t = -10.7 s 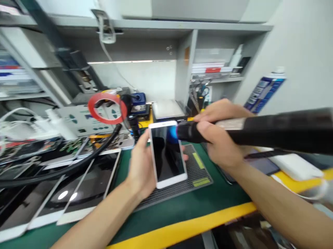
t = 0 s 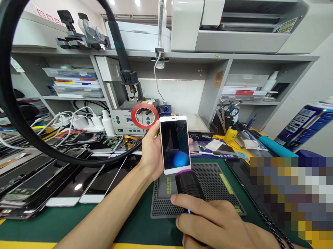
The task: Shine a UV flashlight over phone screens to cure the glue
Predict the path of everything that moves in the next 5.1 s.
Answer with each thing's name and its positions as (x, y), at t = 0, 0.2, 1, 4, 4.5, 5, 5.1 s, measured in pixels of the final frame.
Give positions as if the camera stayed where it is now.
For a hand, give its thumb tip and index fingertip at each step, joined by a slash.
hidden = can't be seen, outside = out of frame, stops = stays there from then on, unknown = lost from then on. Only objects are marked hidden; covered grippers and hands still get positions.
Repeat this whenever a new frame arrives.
white and gold smartphone: (175, 145) (175, 146) (177, 146) (184, 154) (189, 153) (187, 156) (187, 157)
black UV flashlight: hidden (200, 222) (201, 227) hidden (232, 192) stops
left hand: (162, 121)/(187, 128) (163, 122)/(188, 130) (162, 122)/(189, 131) (199, 147)/(199, 146) (204, 150)/(195, 156) (202, 150)/(196, 152) (200, 151)/(194, 153)

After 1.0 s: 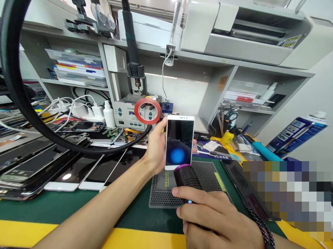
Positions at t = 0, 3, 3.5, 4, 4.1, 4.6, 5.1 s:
white and gold smartphone: (180, 142) (186, 151) (191, 150) (189, 152) (189, 153) (184, 151) (183, 151)
black UV flashlight: (198, 216) hidden (231, 185) (233, 186) (233, 185) (230, 194) (234, 203)
left hand: (168, 118)/(193, 129) (201, 145)/(200, 144) (206, 147)/(196, 153) (204, 147)/(197, 149) (202, 148)/(195, 150) (197, 144)/(195, 147) (195, 144)/(195, 143)

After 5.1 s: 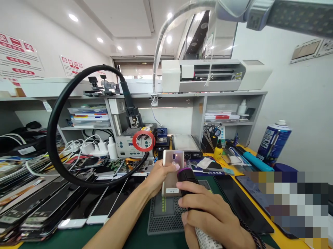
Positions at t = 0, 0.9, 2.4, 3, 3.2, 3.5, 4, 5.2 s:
black UV flashlight: (197, 210) (195, 212) (193, 228) (192, 227) (191, 229) (194, 227) (192, 228) (188, 231)
left hand: (181, 166)/(183, 164) (179, 166)/(183, 164) (165, 150)/(183, 158) stops
right hand: (192, 211)/(188, 223) (189, 215)/(187, 229) (186, 235)/(180, 234) (189, 233)/(180, 233) (188, 234)/(178, 233) (190, 231)/(180, 231) (191, 243)/(181, 236) (179, 245)/(175, 238)

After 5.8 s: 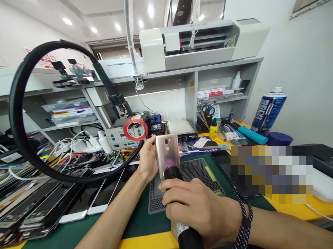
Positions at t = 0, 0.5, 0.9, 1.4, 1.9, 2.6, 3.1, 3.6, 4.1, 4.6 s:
white and gold smartphone: (168, 157) (168, 156) (168, 156) (169, 156) (168, 157) (168, 157) (169, 157) (169, 157) (169, 157) (178, 154)
black UV flashlight: (181, 210) (186, 203) (185, 202) (186, 201) (186, 204) (184, 205) (185, 206) (185, 205) (186, 203) (189, 202)
left hand: (157, 135)/(177, 141) (157, 135)/(176, 141) (157, 135)/(176, 140) (157, 135)/(176, 140) (156, 135)/(176, 139) (157, 135)/(176, 139) (157, 135)/(176, 139) (157, 135)/(177, 139) (160, 135)/(179, 140) (176, 145)/(177, 146)
right hand: (170, 242)/(170, 222) (176, 207)/(176, 210) (177, 205)/(176, 209) (178, 202)/(178, 207) (179, 208)/(177, 210) (179, 213)/(177, 216) (180, 213)/(178, 216) (179, 209)/(177, 216) (182, 211)/(177, 210) (182, 208)/(177, 211)

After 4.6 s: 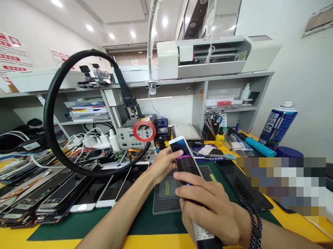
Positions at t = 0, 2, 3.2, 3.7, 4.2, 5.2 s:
white and gold smartphone: (185, 158) (186, 164) (90, 191) (83, 210) (90, 199) (85, 207)
black UV flashlight: (197, 204) (200, 199) (208, 181) (206, 181) (203, 187) (204, 189)
left hand: (184, 150)/(184, 151) (188, 160)/(186, 161) (108, 171)/(108, 170) (99, 188)/(91, 190) (105, 176)/(100, 172) (106, 192)/(101, 191)
right hand: (190, 208)/(185, 212) (191, 206)/(193, 206) (190, 169)/(190, 173) (191, 170)/(191, 172) (191, 174)/(189, 177) (187, 175)/(186, 177)

